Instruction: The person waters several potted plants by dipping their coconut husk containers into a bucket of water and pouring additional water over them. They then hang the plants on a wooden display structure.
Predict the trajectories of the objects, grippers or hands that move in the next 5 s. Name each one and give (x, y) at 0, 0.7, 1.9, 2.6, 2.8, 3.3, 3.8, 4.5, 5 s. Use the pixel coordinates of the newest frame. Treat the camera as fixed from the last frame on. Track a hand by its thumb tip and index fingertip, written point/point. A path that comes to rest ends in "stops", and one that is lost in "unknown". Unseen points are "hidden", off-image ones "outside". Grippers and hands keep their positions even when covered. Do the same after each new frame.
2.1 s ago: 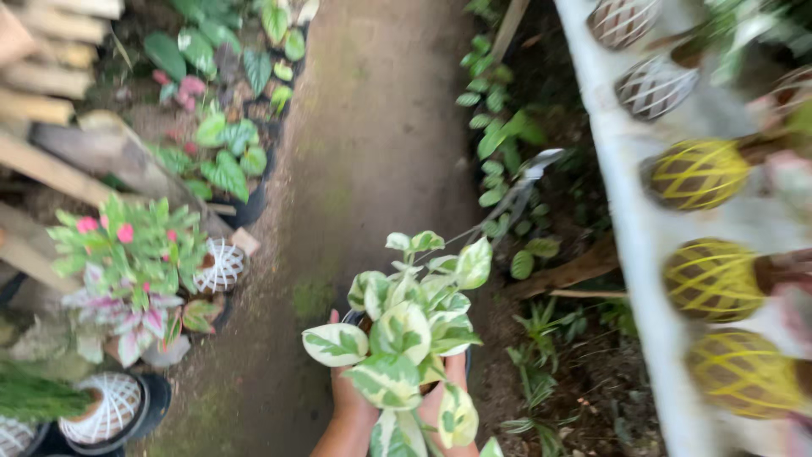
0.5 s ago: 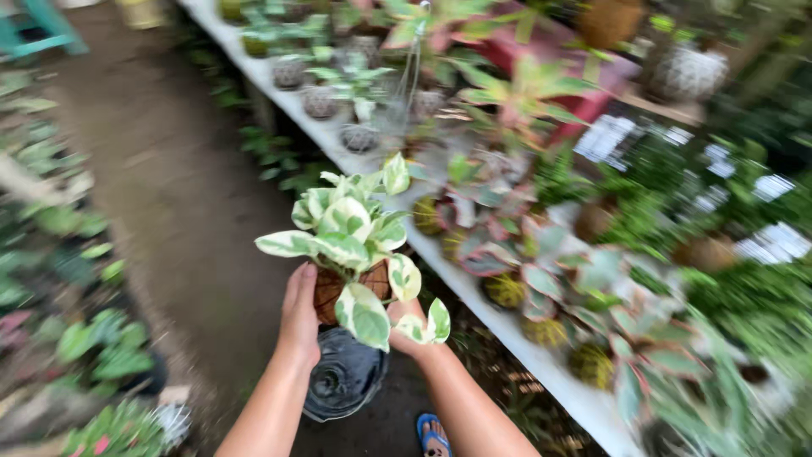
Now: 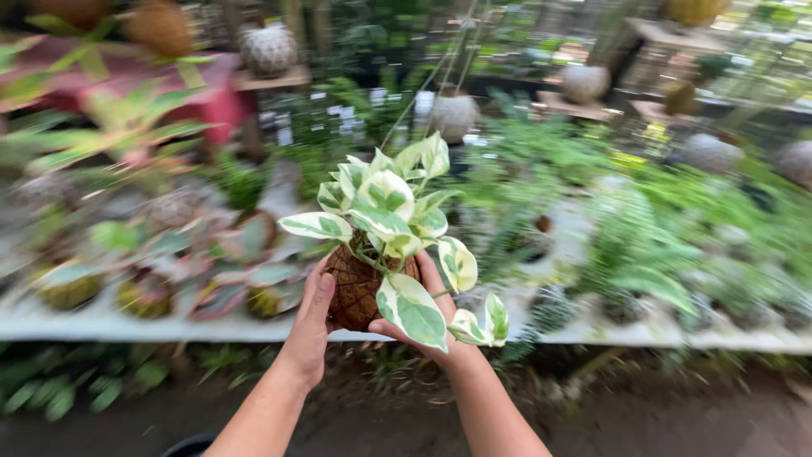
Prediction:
variegated pothos in dark coconut husk ball: (374, 264) (711, 248) outside outside outside outside outside outside outside
left hand: (326, 280)/(335, 258) (732, 275)/(684, 221) outside outside outside outside outside outside (675, 130)/(676, 84)
right hand: (375, 324)/(411, 247) (737, 293)/(767, 258) outside outside outside outside outside outside outside

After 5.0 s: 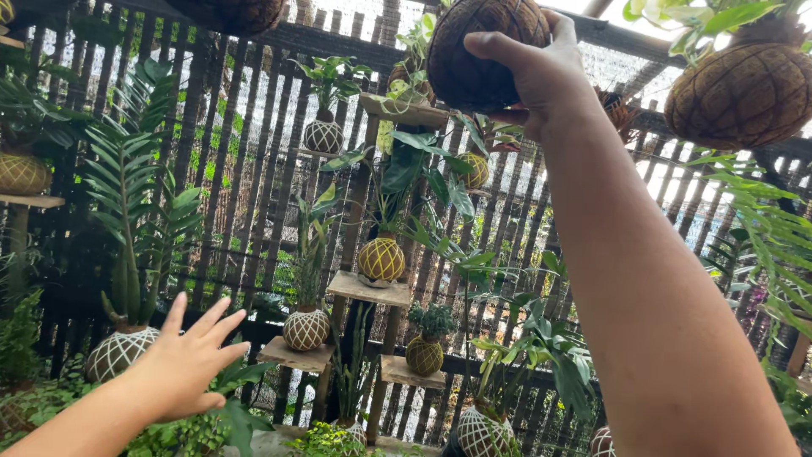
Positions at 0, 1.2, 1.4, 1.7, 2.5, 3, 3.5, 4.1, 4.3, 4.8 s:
variegated pothos in dark coconut husk ball: (488, 51) (512, 56) (498, 67) (449, 85) (449, 85) hidden hidden hidden hidden hidden
variegated pothos with trailing stem in coconut husk ball: (738, 84) (738, 84) (738, 84) (738, 84) (757, 109) (706, 332) (703, 346) (775, 290) (764, 292) (772, 339)
left hand: (219, 406)/(246, 343) (203, 437)/(223, 372) (232, 434)/(249, 368) (321, 445)/(349, 372) outside/(431, 455) (649, 345)/(589, 282) (679, 376)/(644, 320) (695, 299)/(649, 255) (689, 300)/(639, 256) (700, 360)/(650, 302)
right hand: (477, 45)/(535, 9) (501, 56)/(560, 14) (517, 56)/(549, 33) (647, 117)/(769, 78) (718, 72)/(806, 44) (605, 340)/(702, 314) (651, 392)/(717, 331) outside outside outside

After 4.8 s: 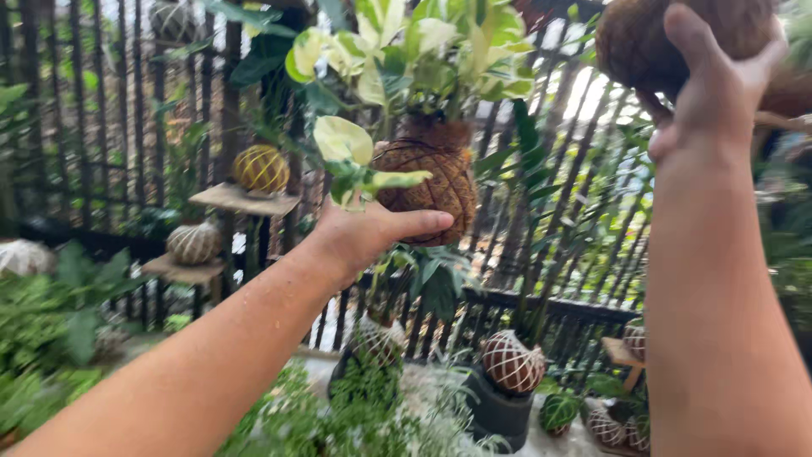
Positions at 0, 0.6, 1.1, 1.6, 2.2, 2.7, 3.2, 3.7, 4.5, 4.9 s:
variegated pothos with trailing stem in coconut husk ball: (421, 168) outside hidden hidden hidden hidden hidden hidden hidden hidden
bushy variegated pothos in coconut husk ball with wire hanger: (683, 38) outside outside hidden hidden hidden outside outside outside hidden
left hand: (445, 224)/(422, 169) outside unknown
right hand: (679, 32)/(766, 2) outside/(308, 363) outside outside unknown

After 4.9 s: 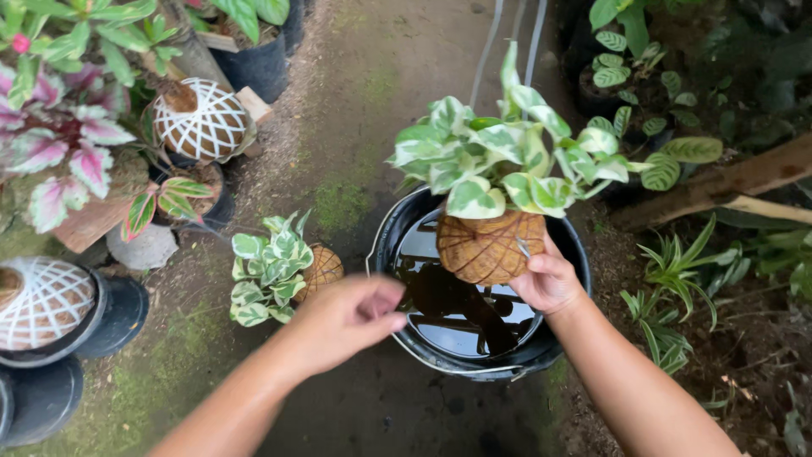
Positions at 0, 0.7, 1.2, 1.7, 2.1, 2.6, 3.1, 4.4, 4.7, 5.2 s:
bushy variegated pothos in coconut husk ball with wire hanger: (495, 218) (468, 220) (463, 218) (458, 215) (463, 227) (460, 231) stops
clear plastic cup: hidden hidden hidden (522, 241) (519, 239) (517, 225) (538, 267) (507, 230) (509, 217) (530, 268)
left hand: (394, 331)/(381, 303) (479, 252)/(439, 197) (470, 243)/(434, 202) (481, 240)/(427, 213) (490, 252)/(435, 225) (486, 254)/(432, 227) (478, 251)/(422, 224) (482, 251)/(429, 222) (482, 252)/(428, 224) (476, 249)/(427, 223)
right hand: (533, 262)/(505, 203) (482, 296)/(468, 221) (487, 306)/(464, 266) (510, 269)/(521, 218) (494, 254)/(536, 213) (493, 244)/(537, 201) (530, 298)/(547, 251) (489, 248)/(528, 209) (492, 239)/(531, 197) (529, 292)/(546, 249)

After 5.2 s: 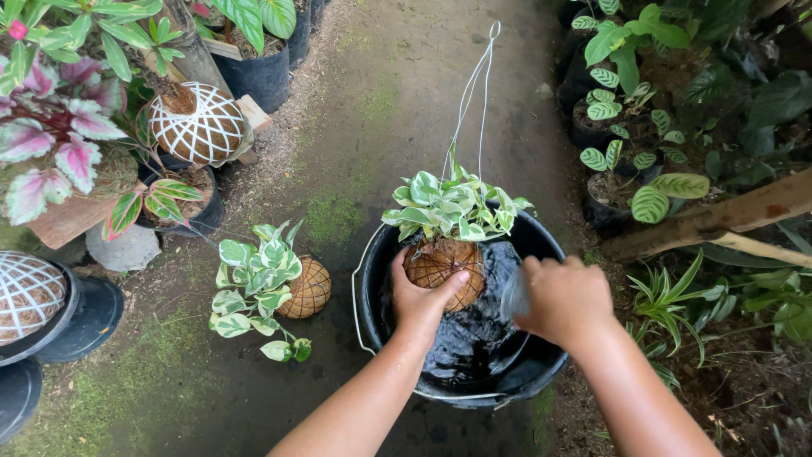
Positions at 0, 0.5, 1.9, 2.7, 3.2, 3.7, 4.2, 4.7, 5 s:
clear plastic cup: (518, 298) (465, 331) (542, 238) (495, 314) (495, 316) (494, 263) (494, 239) (482, 319) (472, 333)
right hand: (516, 323)/(534, 280) (486, 353)/(463, 316) (550, 266)/(549, 200) (510, 329)/(500, 298) (505, 344)/(476, 308) (479, 276)/(506, 238) (485, 262)/(513, 220) (489, 338)/(485, 305) (491, 356)/(464, 327)

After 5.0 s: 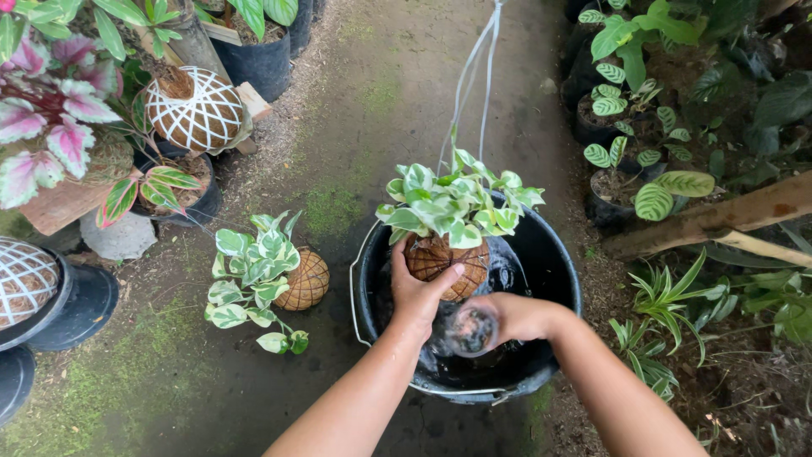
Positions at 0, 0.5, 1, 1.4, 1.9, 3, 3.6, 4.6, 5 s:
clear plastic cup: (471, 329) (498, 263) (498, 240) (522, 280) hidden (503, 250) (513, 312) (507, 263) (502, 252)
right hand: (490, 352)/(463, 323) (491, 273)/(506, 234) (483, 260)/(518, 223) (516, 307)/(538, 261) (486, 339)/(473, 312) (489, 265)/(520, 231) (513, 330)/(519, 293) (496, 274)/(514, 237) (487, 266)/(520, 231)

